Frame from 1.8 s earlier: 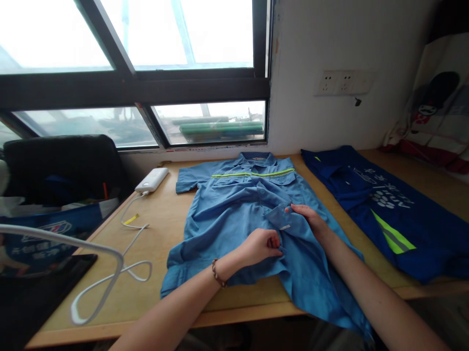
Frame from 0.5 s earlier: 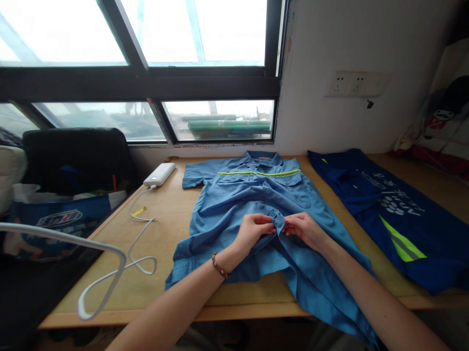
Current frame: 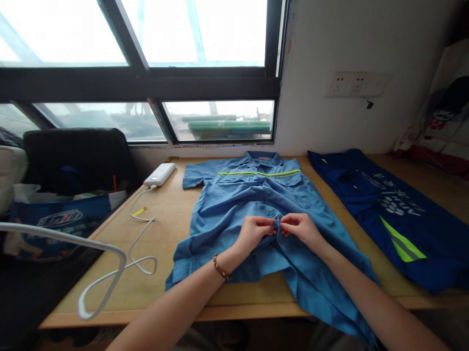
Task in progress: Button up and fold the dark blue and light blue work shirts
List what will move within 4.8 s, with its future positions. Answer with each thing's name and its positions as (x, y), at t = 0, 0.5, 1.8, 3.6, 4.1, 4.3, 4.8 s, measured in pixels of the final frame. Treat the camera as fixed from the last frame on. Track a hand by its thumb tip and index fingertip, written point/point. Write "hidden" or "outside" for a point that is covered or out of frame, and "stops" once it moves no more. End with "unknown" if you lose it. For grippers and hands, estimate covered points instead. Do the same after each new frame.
light blue work shirt: (264, 215) (265, 214) (264, 214) (265, 247) (261, 236) stops
right hand: (279, 226)/(278, 225) (277, 228)/(279, 229) (278, 222)/(286, 233) unknown

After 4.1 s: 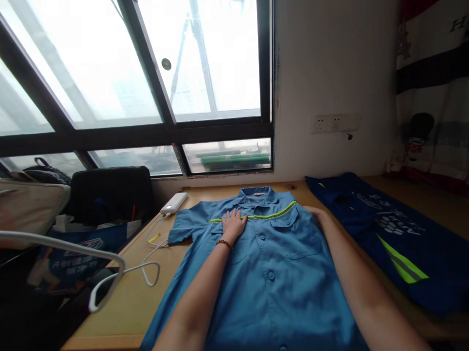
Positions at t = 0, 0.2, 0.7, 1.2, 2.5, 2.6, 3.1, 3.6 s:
left hand: (248, 215)/(242, 209) (247, 215)/(240, 209) (247, 213)/(241, 208) (270, 224)/(270, 215) (269, 224)/(270, 214) (269, 225)/(270, 215) (206, 205)/(202, 205) (187, 222)/(177, 221)

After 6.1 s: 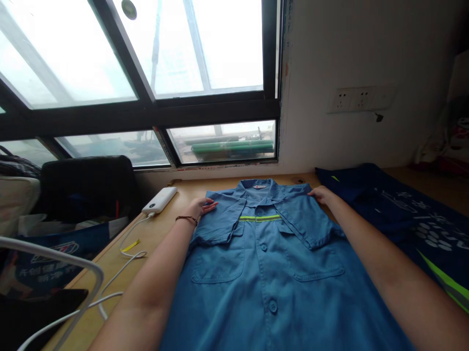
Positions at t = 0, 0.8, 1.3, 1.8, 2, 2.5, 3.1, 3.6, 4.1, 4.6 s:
light blue work shirt: (267, 265) (275, 231) (278, 264) (284, 277) (282, 277) (277, 287) (278, 288) (276, 291) (278, 292) (284, 308)
left hand: (213, 202)/(211, 198) (202, 168)/(200, 165) (182, 293)/(193, 265) (167, 323)/(186, 309) (167, 338)/(185, 316) (161, 343)/(173, 316) (195, 304)/(199, 272) (179, 323)/(179, 290) (166, 324)/(149, 326) (162, 318)/(160, 301)
right hand: (306, 192)/(306, 191) (334, 149)/(334, 144) (370, 277)/(356, 252) (412, 295)/(386, 287) (412, 314)/(387, 300) (418, 350)/(417, 350) (356, 292)/(348, 262) (374, 309)/(370, 280) (422, 350)/(422, 328) outside/(433, 345)

